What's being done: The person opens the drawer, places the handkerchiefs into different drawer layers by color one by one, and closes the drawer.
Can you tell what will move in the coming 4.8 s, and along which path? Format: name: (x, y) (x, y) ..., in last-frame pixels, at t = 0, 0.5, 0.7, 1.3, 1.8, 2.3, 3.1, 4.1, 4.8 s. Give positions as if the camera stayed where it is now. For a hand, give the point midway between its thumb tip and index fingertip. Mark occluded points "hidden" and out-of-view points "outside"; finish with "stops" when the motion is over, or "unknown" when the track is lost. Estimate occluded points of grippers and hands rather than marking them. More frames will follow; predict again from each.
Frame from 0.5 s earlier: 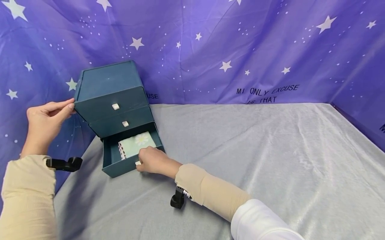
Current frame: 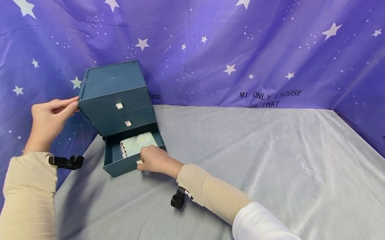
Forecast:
dark teal plastic drawer with white knob: (132, 157) (132, 154) (132, 154) (131, 152) (132, 152) (131, 150) (131, 145) (131, 137) hidden
right hand: (145, 167) (144, 163) (145, 163) (145, 161) (145, 161) (142, 158) (139, 153) (138, 142) unknown

